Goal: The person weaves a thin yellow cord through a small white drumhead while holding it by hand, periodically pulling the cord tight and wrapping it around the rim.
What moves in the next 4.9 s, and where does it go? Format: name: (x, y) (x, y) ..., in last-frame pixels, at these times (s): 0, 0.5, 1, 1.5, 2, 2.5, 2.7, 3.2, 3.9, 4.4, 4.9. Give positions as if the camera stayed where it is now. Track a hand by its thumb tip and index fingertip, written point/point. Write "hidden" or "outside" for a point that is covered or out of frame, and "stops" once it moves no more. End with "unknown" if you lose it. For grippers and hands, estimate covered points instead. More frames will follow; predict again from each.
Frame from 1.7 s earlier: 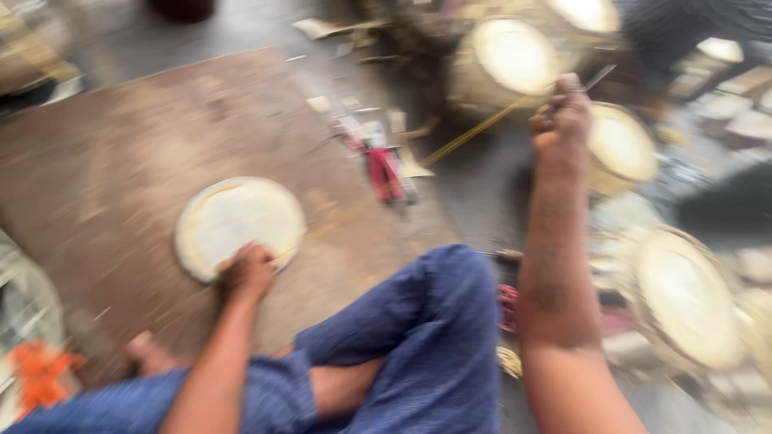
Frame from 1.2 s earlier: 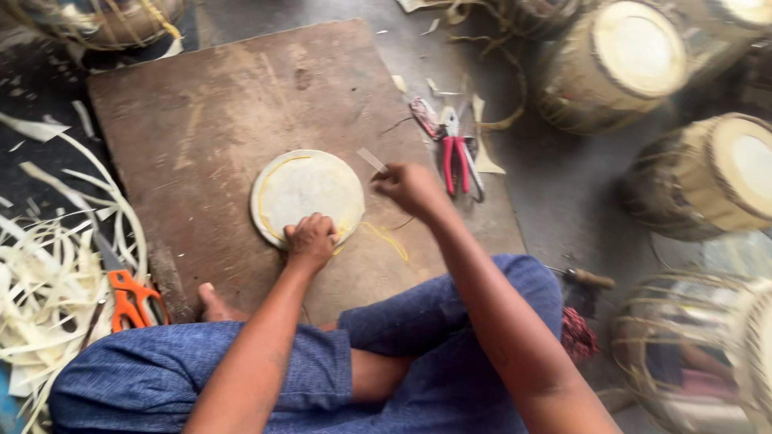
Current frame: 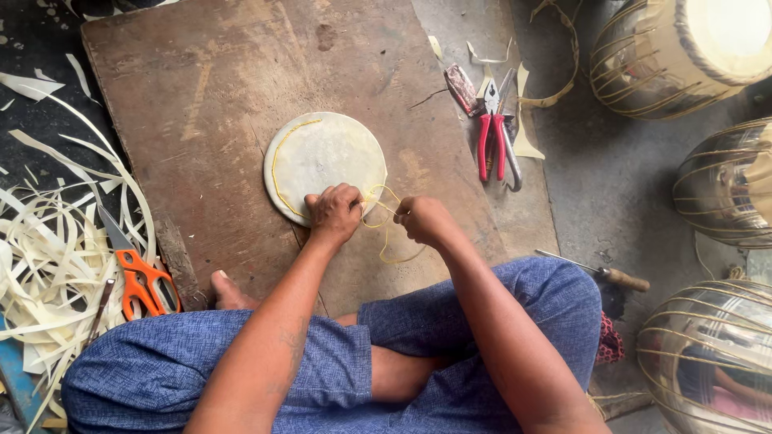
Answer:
small white drumhead: (324, 169) (324, 170) (330, 169) (346, 183) (325, 168) stops
thin yellow cord: (387, 231) (371, 244) (378, 229) (393, 233) (357, 223) (361, 249) (364, 253) (398, 211) (390, 204) (418, 215) (367, 248)
long metal needle: (385, 206) (369, 198) (363, 188) (389, 161) (385, 171) (381, 181) (386, 173) (400, 150) (430, 147) (410, 177) (387, 209)
left hand: (361, 204)/(358, 204) (365, 203)/(359, 204) (366, 211)/(362, 210) (370, 226)/(369, 228) (341, 212)/(339, 214) (349, 211)/(346, 210) (352, 209)/(349, 209) (352, 213)/(350, 211) (361, 209)/(352, 206) (364, 203)/(363, 195) (362, 197)/(359, 196)
right hand: (405, 217)/(400, 218) (383, 211)/(389, 209) (399, 190)/(402, 189) (402, 138)/(400, 145) (538, 131)/(533, 139) (372, 184)/(387, 187) (360, 179)/(380, 203) (389, 177)/(388, 179) (419, 152)/(414, 165) (373, 258)/(359, 255) (407, 223)/(407, 221)

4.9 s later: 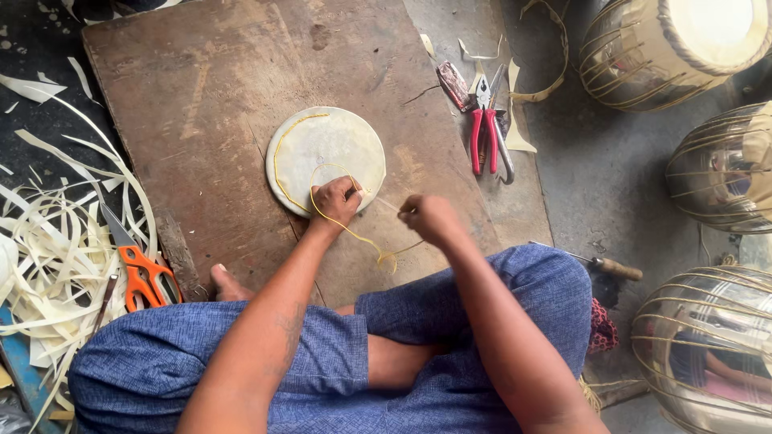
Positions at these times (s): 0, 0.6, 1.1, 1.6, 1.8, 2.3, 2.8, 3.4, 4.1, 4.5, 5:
small white drumhead: (326, 163) (325, 159) (326, 166) (322, 163) (314, 166) (309, 174) (310, 172) (314, 170) (318, 174) (324, 171) (335, 164)
thin yellow cord: (367, 242) (353, 245) (347, 233) (384, 188) (501, 171) (366, 237) (363, 221) (375, 195) (385, 189) (427, 180) (457, 196)
long metal needle: (386, 204) (371, 200) (352, 187) (570, 145) (693, 121) (349, 157) (360, 142) (375, 122) (407, 134) (399, 117) (421, 137)
left hand: (361, 193)/(358, 192) (362, 193)/(356, 192) (357, 205)/(357, 200) (350, 201)/(344, 199) (344, 198)/(339, 197) (347, 209)/(342, 206) (350, 207)/(344, 205) (353, 208)/(346, 204) (353, 207)/(344, 211) (365, 198)/(376, 155) (304, 125)/(309, 100)
right hand: (405, 216)/(406, 215) (381, 225)/(388, 213) (360, 183)/(367, 184) (456, 177)/(462, 178) (642, 143)/(658, 138) (344, 170)/(368, 181) (350, 197)/(355, 204) (371, 140)/(358, 151) (402, 138)/(395, 152) (410, 129)/(402, 139) (437, 171)/(442, 155)

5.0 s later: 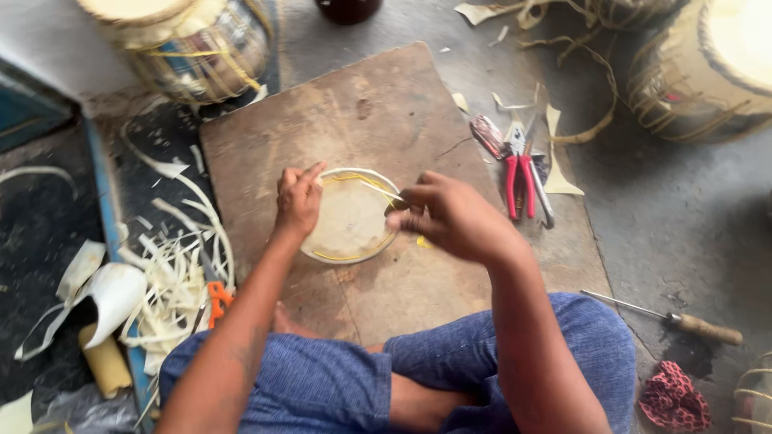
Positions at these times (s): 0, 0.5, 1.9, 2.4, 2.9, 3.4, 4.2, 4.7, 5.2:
small white drumhead: (347, 216) (353, 229) (372, 228) (366, 227) (342, 223) (345, 223) (346, 227) (350, 225) (354, 230)
thin yellow cord: (417, 239) (336, 268) (350, 285) (355, 281) (351, 316) (353, 301) (360, 285) (356, 289) (368, 311)
long metal needle: (381, 190) (371, 243) (372, 236) (375, 234) (376, 243) (374, 250) (378, 247) (378, 261) hidden
left hand: (320, 185)/(324, 165) (328, 215)/(332, 194) (351, 217)/(350, 214) (353, 224)/(353, 213) (360, 241)/(361, 223) (363, 245)/(363, 228) (361, 249)/(361, 232) (358, 261)/(358, 245) (367, 275)/(365, 255)
right hand: (394, 218)/(405, 204) (390, 260)/(390, 251) (375, 248)/(377, 248) (379, 251)/(382, 250) (382, 261)/(377, 259) (372, 265)/(376, 269) (383, 262)/(386, 258) (379, 278)/(388, 272) (390, 285)/(395, 285)

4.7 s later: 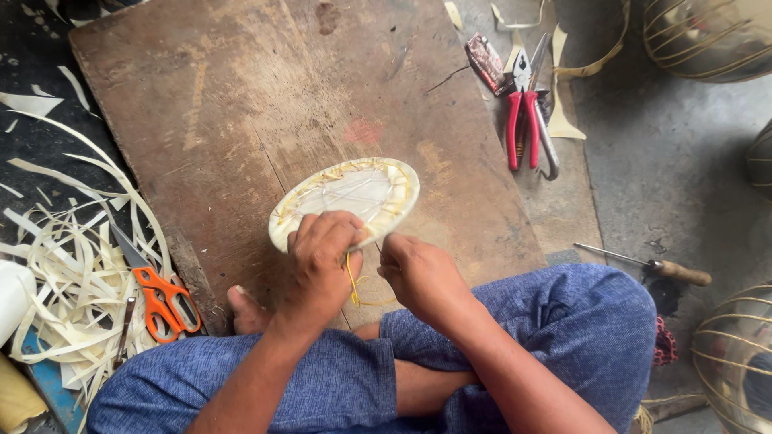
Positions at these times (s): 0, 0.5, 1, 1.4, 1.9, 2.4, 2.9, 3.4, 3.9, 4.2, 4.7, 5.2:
small white drumhead: (345, 206) (346, 208) (347, 208) (347, 211) (343, 211) (342, 209) (336, 214) (338, 214) (339, 214) (339, 215) (339, 212) (321, 203)
thin yellow cord: (356, 288) (375, 318) (380, 322) (382, 323) (395, 339) (379, 328) (391, 323) (402, 324) (391, 330) (386, 325) (379, 329) (348, 301)
long metal needle: (379, 247) hidden hidden hidden (399, 277) (404, 282) (394, 274) (398, 283) (402, 293) (408, 287) (393, 288) (365, 234)
left hand: (358, 253)/(358, 235) (368, 268)/(366, 245) (369, 273)/(366, 226) (373, 277)/(368, 249) (372, 273)/(364, 245) (374, 266)/(361, 234) (369, 267)/(364, 225) (371, 268)/(363, 232) (368, 268)/(363, 233) (369, 269)/(365, 231) (369, 264)/(366, 231) (345, 238)/(346, 217)
right hand: (382, 269)/(393, 262) (396, 277)/(402, 277) (401, 275)/(400, 272) (402, 272)/(397, 274) (402, 282)/(400, 288) (411, 276)/(394, 274) (403, 280)/(392, 278) (394, 279)/(390, 281) (397, 278)/(389, 279) (401, 275)/(393, 272) (387, 272)/(384, 272) (371, 260)/(364, 251)

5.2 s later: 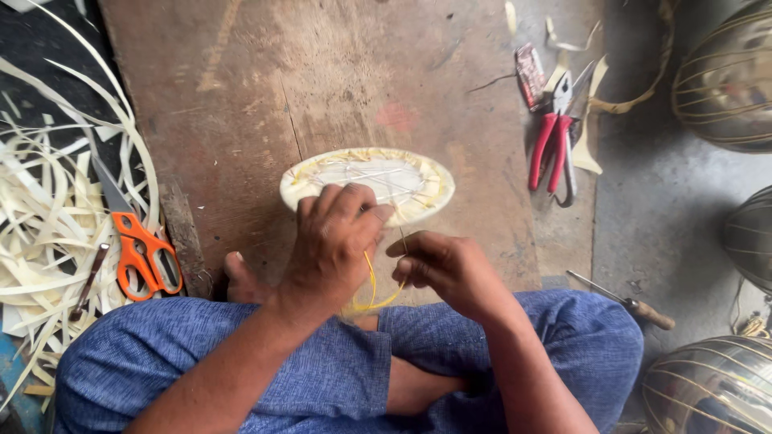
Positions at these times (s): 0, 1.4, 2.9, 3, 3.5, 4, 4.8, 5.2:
small white drumhead: (367, 187) (370, 255) (373, 263) (372, 262) (368, 273) (360, 286) (386, 267) (365, 288)
thin yellow cord: (372, 298) (483, 192) (450, 251) (454, 222) (441, 200) (383, 313) (462, 241) (420, 273)
long metal needle: (399, 229) (714, 148) hidden (506, 163) hidden hidden (412, 281) hidden
left hand: (384, 231)/(391, 209) (367, 260)/(378, 249) (382, 279)/(418, 252) (384, 276)/(417, 252) (395, 291)/(406, 278) (320, 325)/(340, 318) (369, 310)/(379, 304) (388, 263)/(392, 250)
right hand: (401, 258)/(393, 246) (621, 166)/(629, 151) (457, 208)/(453, 204) (478, 184)/(474, 183) (484, 150)/(492, 154) (442, 326)/(418, 316) (429, 313)/(401, 308) (429, 277)/(416, 275)

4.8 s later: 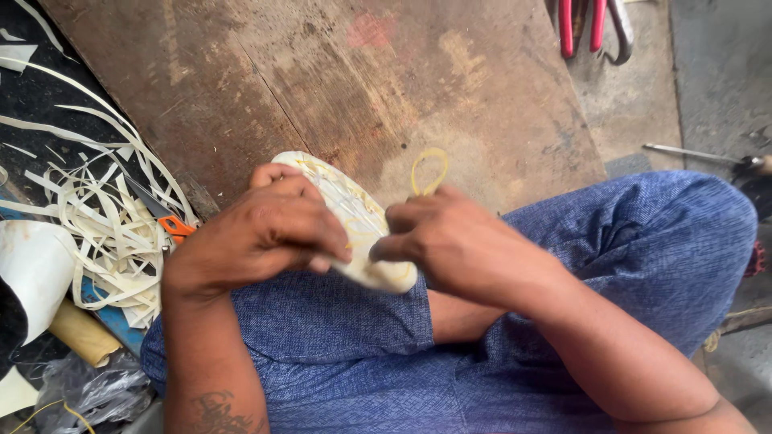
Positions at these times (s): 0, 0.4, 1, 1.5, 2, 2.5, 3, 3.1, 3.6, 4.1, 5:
small white drumhead: (344, 223) (335, 249) (314, 231) (315, 235) (312, 193) (248, 117) (250, 122) (253, 121) (282, 113) (191, 118) (301, 193)
thin yellow cord: (428, 171) (388, 219) (412, 216) (382, 167) (268, 113) (269, 195) (291, 140) (325, 151) (362, 153) (496, 13) (399, 165)
long metal needle: (384, 229) hidden hidden hidden (313, 196) (315, 254) (445, 267) (463, 265) (419, 191) (394, 154) (370, 117)
left hand: (334, 270)/(347, 262) (347, 218)/(352, 203) (344, 192)/(340, 174) (356, 198)/(360, 191) (300, 176)/(292, 162) (199, 81)/(188, 82) (222, 89)/(199, 86) (232, 93)/(206, 85) (255, 93)/(238, 77) (87, 45)/(69, 23) (288, 100)/(281, 50)
right hand: (408, 258)/(379, 259) (400, 221)/(383, 223) (404, 199)/(393, 193) (401, 201)/(390, 196) (414, 136)/(410, 125) (344, 271)/(336, 258) (483, 323)/(411, 247) (483, 305)/(427, 241) (419, 174)/(394, 155) outside (370, 136)/(378, 133)

